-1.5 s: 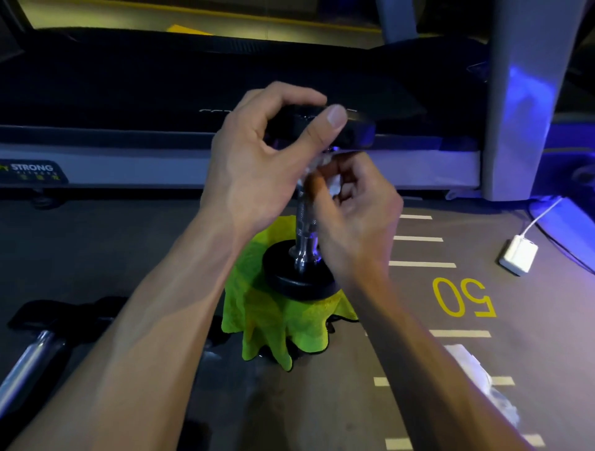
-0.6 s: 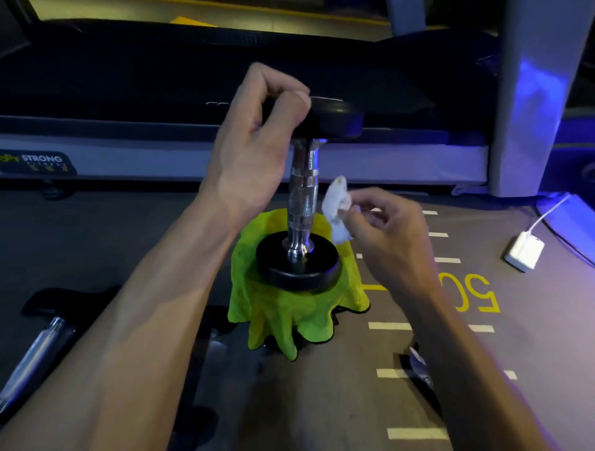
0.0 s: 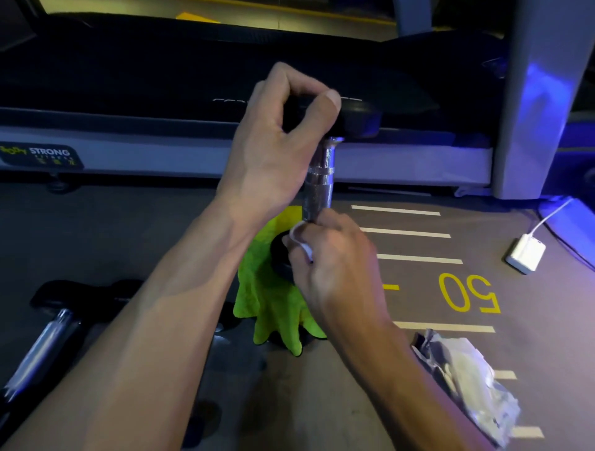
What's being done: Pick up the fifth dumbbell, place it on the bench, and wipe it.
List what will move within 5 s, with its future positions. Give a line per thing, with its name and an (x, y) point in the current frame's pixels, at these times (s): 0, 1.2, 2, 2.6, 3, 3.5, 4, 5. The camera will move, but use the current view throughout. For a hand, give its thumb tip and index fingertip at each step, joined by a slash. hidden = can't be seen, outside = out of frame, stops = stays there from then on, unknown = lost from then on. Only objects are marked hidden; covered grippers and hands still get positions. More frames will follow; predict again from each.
white wet wipe: (300, 238) (323, 178) (315, 166) (310, 160) (330, 162) (327, 244) (343, 196) (345, 195)
left hand: (334, 93)/(329, 98) (316, 96)/(316, 100) (328, 97)/(324, 101) (316, 94)/(317, 99) (302, 103)/(306, 106) (313, 109)/(337, 102) (306, 102)/(322, 97) (312, 104)/(326, 97)
right hand: (295, 240)/(290, 247) (325, 175)/(326, 174) (316, 167)/(326, 165) (317, 150)/(324, 151) (333, 141)/(332, 149) (327, 240)/(325, 243) (352, 192)/(348, 203) (346, 218)/(355, 230)

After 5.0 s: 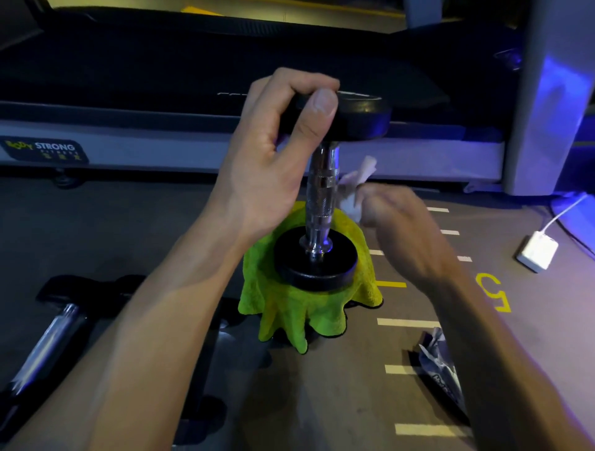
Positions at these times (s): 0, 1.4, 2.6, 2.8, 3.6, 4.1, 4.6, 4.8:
black dumbbell with chrome handle: (322, 189) (326, 190) (330, 195) (328, 197) (329, 206) (335, 199) (328, 188) (327, 187)
white wet wipe: (354, 189) (313, 258) (306, 264) (296, 262) (295, 258) (328, 233) (334, 219) (313, 222)
left hand: (322, 92)/(337, 85) (333, 97)/(345, 86) (348, 105)/(351, 94) (337, 109)/(344, 96) (348, 123)/(349, 106) (349, 112)/(351, 98) (342, 100)/(346, 93) (343, 98)/(347, 91)
right hand: (356, 213)/(364, 226) (313, 265)/(307, 232) (302, 257)/(298, 236) (297, 242)/(305, 230) (298, 236)/(305, 227) (315, 220)/(349, 171) (325, 211)/(320, 202) (319, 198)/(301, 207)

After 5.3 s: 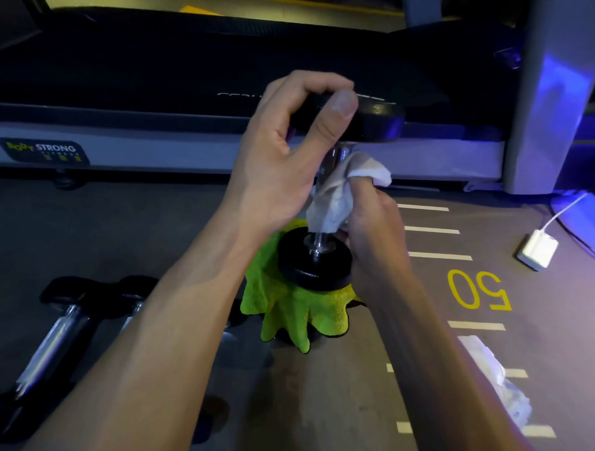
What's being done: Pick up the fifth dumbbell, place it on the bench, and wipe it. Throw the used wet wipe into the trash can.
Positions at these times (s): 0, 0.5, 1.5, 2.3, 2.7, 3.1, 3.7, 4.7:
black dumbbell with chrome handle: (327, 188) (329, 190) (342, 188) (337, 195) (337, 198) (334, 196) (326, 202) outside
white wet wipe: (340, 191) (334, 191) (362, 166) (352, 179) (313, 184) (330, 173) (335, 252) outside
left hand: (340, 99)/(347, 93) (342, 99)/(349, 95) (363, 96)/(369, 92) (336, 107)/(346, 101) (336, 108)/(344, 101) (342, 105)/(348, 99) (335, 173)/(336, 179) outside
right hand: (345, 181)/(321, 200) (344, 170)/(311, 193) (355, 168)/(328, 179) (341, 129)/(322, 147) (312, 167)/(315, 142) (321, 165)/(313, 148) (318, 250)/(306, 228) outside

